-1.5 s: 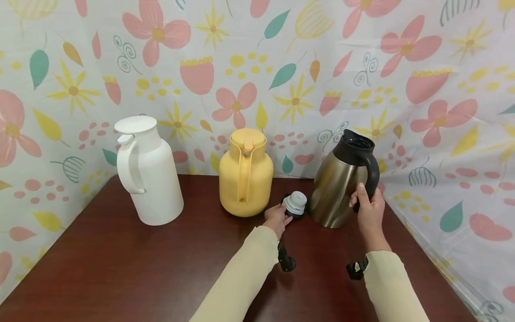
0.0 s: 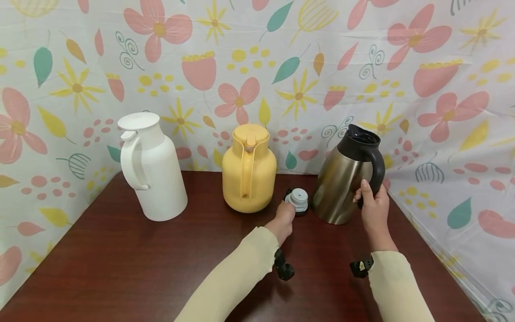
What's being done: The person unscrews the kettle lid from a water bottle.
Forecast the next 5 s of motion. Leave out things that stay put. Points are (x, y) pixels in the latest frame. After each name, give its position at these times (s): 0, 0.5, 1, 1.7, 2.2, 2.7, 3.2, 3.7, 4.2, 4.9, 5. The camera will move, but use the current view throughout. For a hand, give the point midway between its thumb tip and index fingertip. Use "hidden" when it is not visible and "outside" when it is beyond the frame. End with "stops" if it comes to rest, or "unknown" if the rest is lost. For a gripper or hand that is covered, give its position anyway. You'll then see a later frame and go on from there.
yellow kettle: (249, 174) (249, 174) (249, 174) (249, 174) (249, 174) (249, 174) (250, 175) (250, 175) (250, 179) (251, 204) (251, 207)
yellow kettle lid with tab: (250, 134) (250, 134) (250, 134) (250, 134) (250, 134) (250, 134) (250, 134) (252, 135) (252, 139) (254, 160) (254, 162)
left hand: (294, 203) (293, 204) (292, 206) (295, 210) (252, 217) (223, 172) (232, 169) (235, 170) (235, 173) (234, 198) (234, 201)
right hand: (371, 184) (370, 184) (368, 185) (400, 181) (318, 186) (286, 169) (281, 168) (279, 168) (280, 173) (285, 200) (285, 203)

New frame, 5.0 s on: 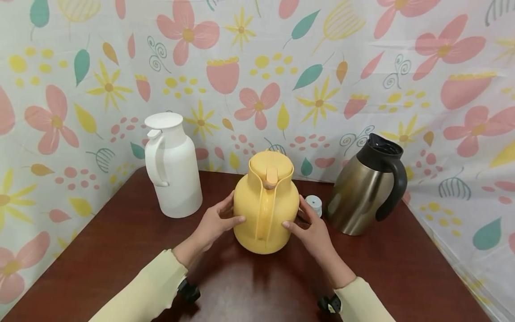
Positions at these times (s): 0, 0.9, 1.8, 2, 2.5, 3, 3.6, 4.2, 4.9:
yellow kettle: (266, 210) (262, 232) stops
yellow kettle lid with tab: (271, 165) (267, 186) stops
left hand: (249, 203) (241, 228) (231, 196) (244, 177) (278, 181) (277, 184) (281, 181) (270, 166) (276, 181)
right hand: (300, 208) (299, 233) (301, 229) (276, 249) (259, 259) (259, 262) (261, 259) stops

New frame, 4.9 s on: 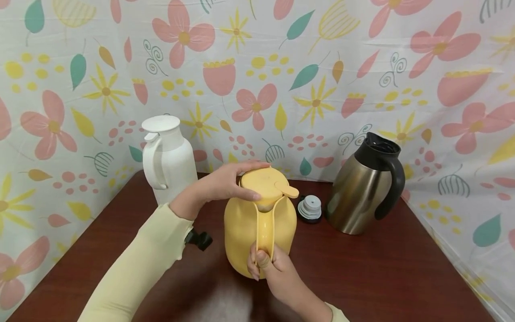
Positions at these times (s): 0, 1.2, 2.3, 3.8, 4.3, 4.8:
left hand: (274, 181) (274, 175) (272, 177) (271, 178) (267, 172) (271, 175)

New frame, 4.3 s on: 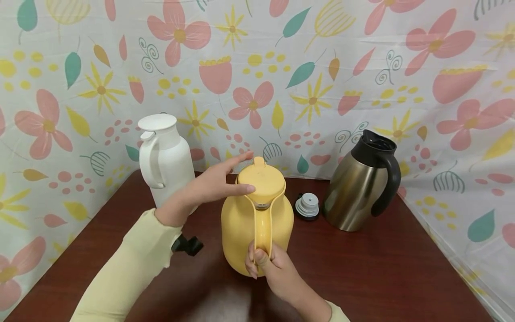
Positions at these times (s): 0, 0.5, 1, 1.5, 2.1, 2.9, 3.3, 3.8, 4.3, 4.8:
left hand: (264, 170) (268, 173) (261, 172) (261, 167) (259, 176) (256, 179) (263, 179) (256, 180) (253, 172) (267, 176)

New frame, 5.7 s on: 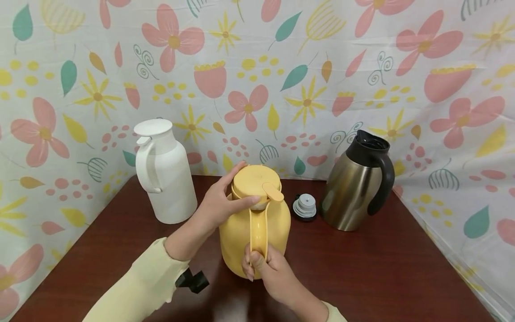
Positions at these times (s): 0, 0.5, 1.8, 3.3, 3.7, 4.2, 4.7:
left hand: (260, 178) (260, 174) (252, 165) (259, 177) (258, 174) (263, 176) (260, 177)

